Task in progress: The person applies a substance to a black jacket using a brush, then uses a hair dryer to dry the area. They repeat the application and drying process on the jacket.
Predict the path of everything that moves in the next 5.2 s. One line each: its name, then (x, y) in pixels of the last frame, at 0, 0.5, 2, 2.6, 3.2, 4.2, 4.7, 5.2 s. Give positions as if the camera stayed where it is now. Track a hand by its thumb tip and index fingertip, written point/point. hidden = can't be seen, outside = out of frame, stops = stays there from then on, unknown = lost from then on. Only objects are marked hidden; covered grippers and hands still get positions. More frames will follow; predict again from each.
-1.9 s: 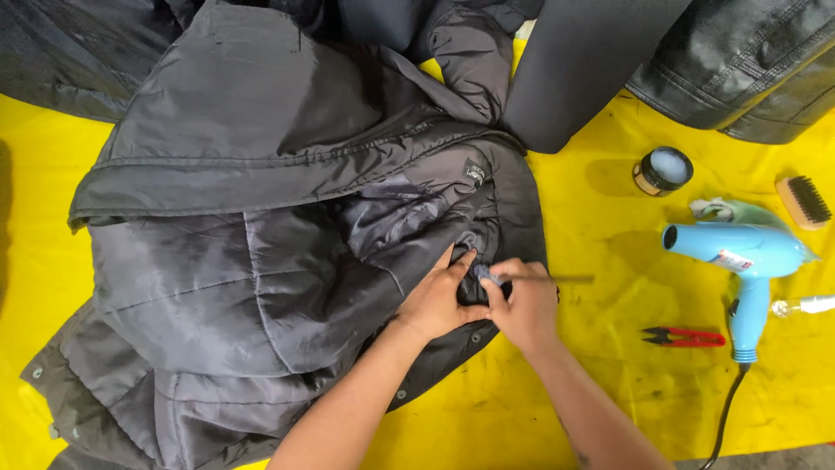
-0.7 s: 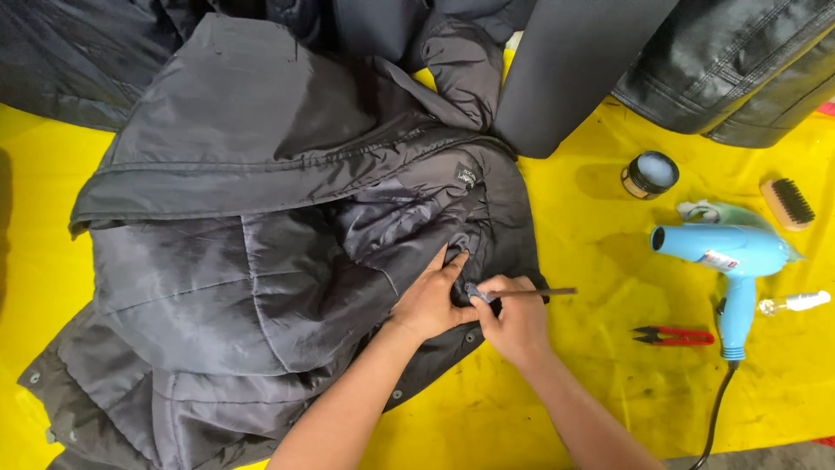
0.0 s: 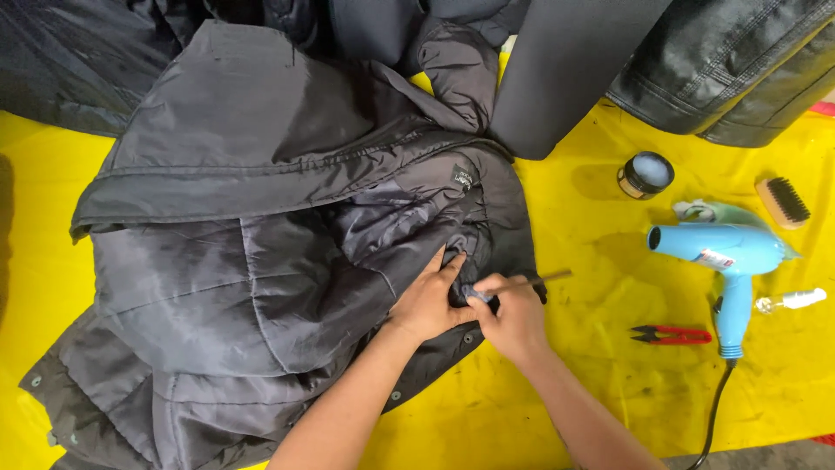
thin long-handled brush: (519, 285) (524, 290) (498, 275) (496, 256) (499, 282) (507, 293) (499, 255) (491, 252)
left hand: (482, 312)/(462, 247) (479, 314)/(460, 254) (479, 314)/(462, 252) (472, 312)/(463, 256) (474, 325)/(460, 257) (478, 330)/(460, 259) (474, 329)/(457, 262) (472, 327)/(455, 258)
right hand: (470, 300)/(479, 291) (478, 300)/(486, 292) (474, 280)/(482, 271) (472, 265)/(487, 257) (469, 289)/(479, 283) (473, 295)/(482, 286) (474, 263)/(482, 255) (470, 258)/(481, 249)

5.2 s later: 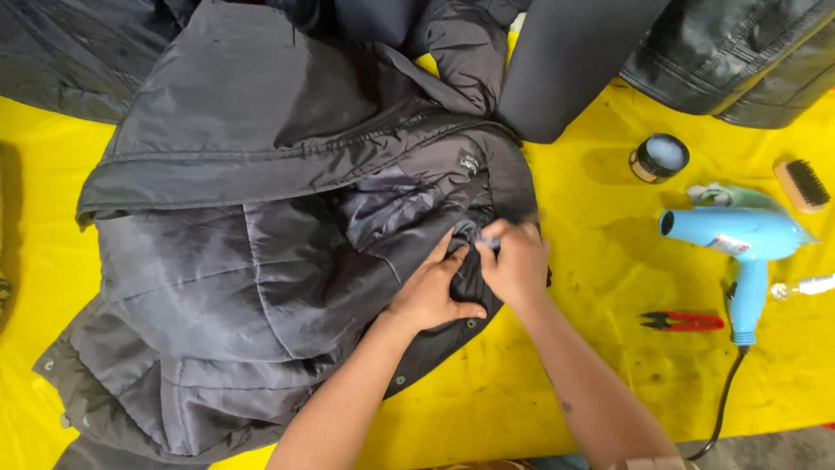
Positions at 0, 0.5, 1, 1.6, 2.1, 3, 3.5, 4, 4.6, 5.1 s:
thin long-handled brush: (501, 242) (502, 259) (529, 225) (536, 247) (512, 295) (435, 376) (497, 325) (548, 316) (559, 316) (564, 311)
left hand: (481, 318)/(464, 247) (483, 320)/(467, 247) (433, 351)/(418, 304) (437, 367)/(415, 309) (423, 391)/(413, 361) (407, 412)/(392, 395) (409, 423)/(394, 397) (410, 421)/(397, 391) (424, 394)/(413, 373) unknown
right hand: (479, 248)/(490, 238) (474, 260)/(481, 260) (477, 239)/(489, 231) (497, 263)/(508, 254) (478, 304)/(483, 301) (405, 395)/(411, 384) (454, 342)/(471, 335) (491, 329)/(501, 319) (490, 317)/(494, 307) (492, 309)/(502, 303)

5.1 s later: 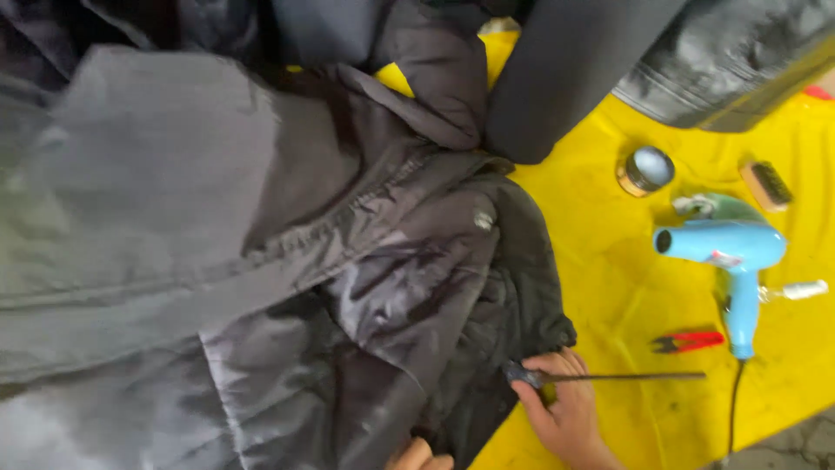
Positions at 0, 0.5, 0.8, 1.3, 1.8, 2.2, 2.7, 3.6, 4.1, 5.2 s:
thin long-handled brush: (600, 377) (603, 375) (604, 372) (517, 420) (524, 397) (560, 317) (538, 374) (540, 415) (545, 391) (572, 363)
right hand: (518, 380)/(526, 368) (528, 396)/(532, 378) (532, 398)/(544, 385) (469, 465)/(479, 448) (470, 438)/(482, 431) (506, 353)/(524, 344) (505, 391)/(511, 386) (484, 442)/(491, 432) (498, 417)/(497, 407) (507, 396)/(509, 390)

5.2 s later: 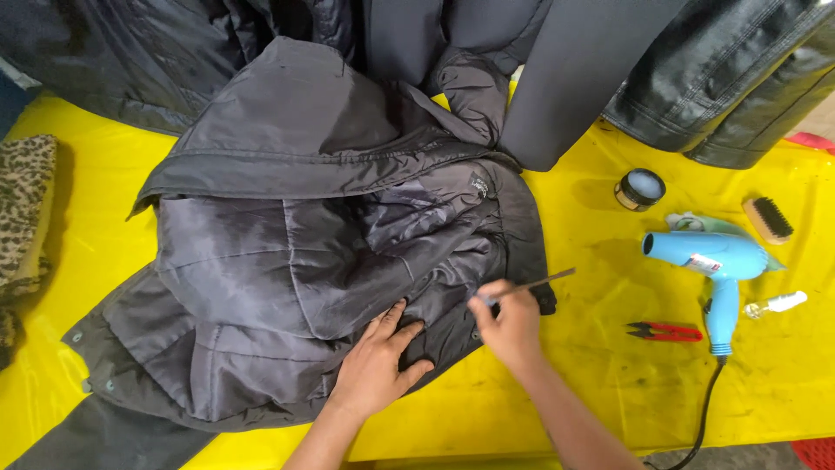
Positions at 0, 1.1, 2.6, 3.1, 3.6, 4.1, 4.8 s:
thin long-handled brush: (524, 286) (509, 289) (507, 312) (478, 346) (481, 351) (472, 357) (477, 361)
right hand: (471, 304)/(475, 303) (478, 295)/(484, 293) (463, 323)/(466, 319) (448, 347)/(451, 346) (445, 343)/(449, 339) (429, 357)/(436, 353) (444, 355)/(448, 351)

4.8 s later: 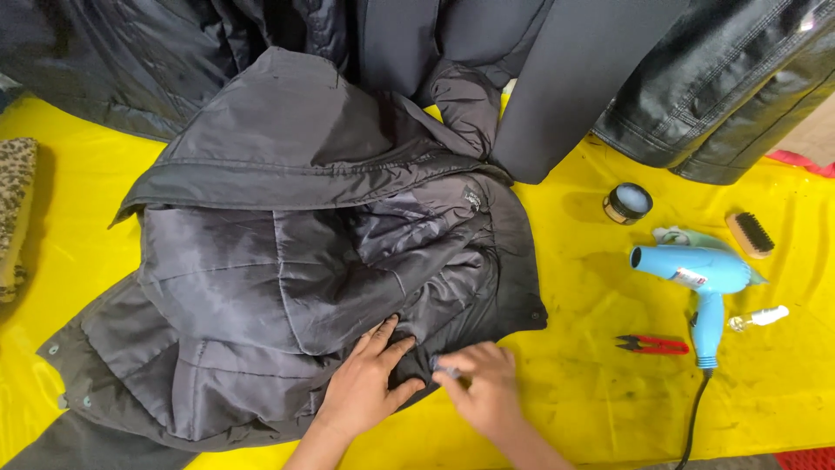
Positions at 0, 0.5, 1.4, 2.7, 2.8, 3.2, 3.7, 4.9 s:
thin long-handled brush: (470, 375) (459, 378) (483, 329) (473, 376) (477, 346) (469, 341) (484, 298) (509, 298)
right hand: (436, 369)/(440, 365) (427, 374)/(430, 369) (446, 334)/(446, 336) (431, 362)/(434, 359) (437, 347)/(439, 345) (435, 338)/(437, 337) (447, 309)/(453, 304) (477, 302)/(477, 302)

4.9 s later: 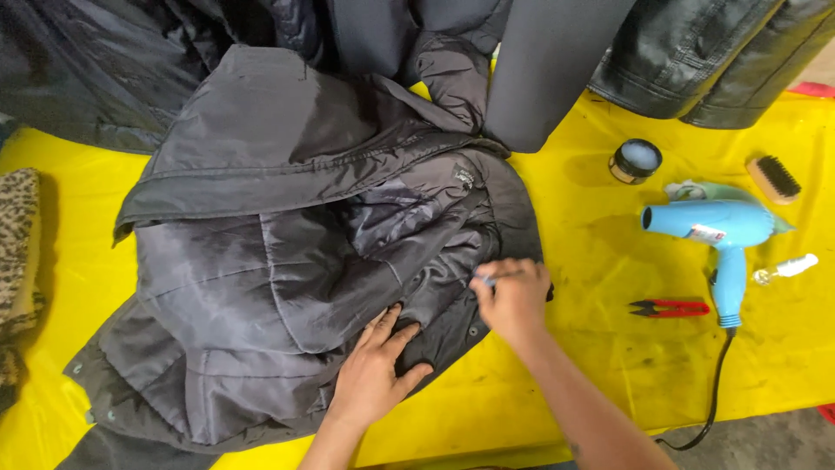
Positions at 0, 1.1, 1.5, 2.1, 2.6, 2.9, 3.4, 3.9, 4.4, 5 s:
thin long-handled brush: (509, 277) (567, 258) (573, 255) (570, 267) (589, 259) stops
light blue hair dryer: (727, 227) (727, 227) (727, 227) (727, 227) (727, 227) (730, 228) (784, 268) (570, 328) (591, 326) (564, 332)
left hand: (428, 367)/(417, 325) (431, 364)/(418, 325) (419, 361)/(415, 346) (424, 371)/(417, 341) (429, 379)/(421, 345) (429, 380)/(422, 346) (436, 384)/(425, 346) (510, 361)/(504, 304) (497, 341)/(487, 288) (482, 377)/(473, 327)
right hand: (477, 283)/(477, 283) (502, 273)/(504, 266) (500, 273)/(509, 265) (497, 290)/(508, 287) (688, 273)/(717, 268) (708, 268)/(741, 269) (732, 317)/(737, 305) (579, 393)/(582, 351) (595, 386)/(597, 366) (579, 380)/(583, 353)

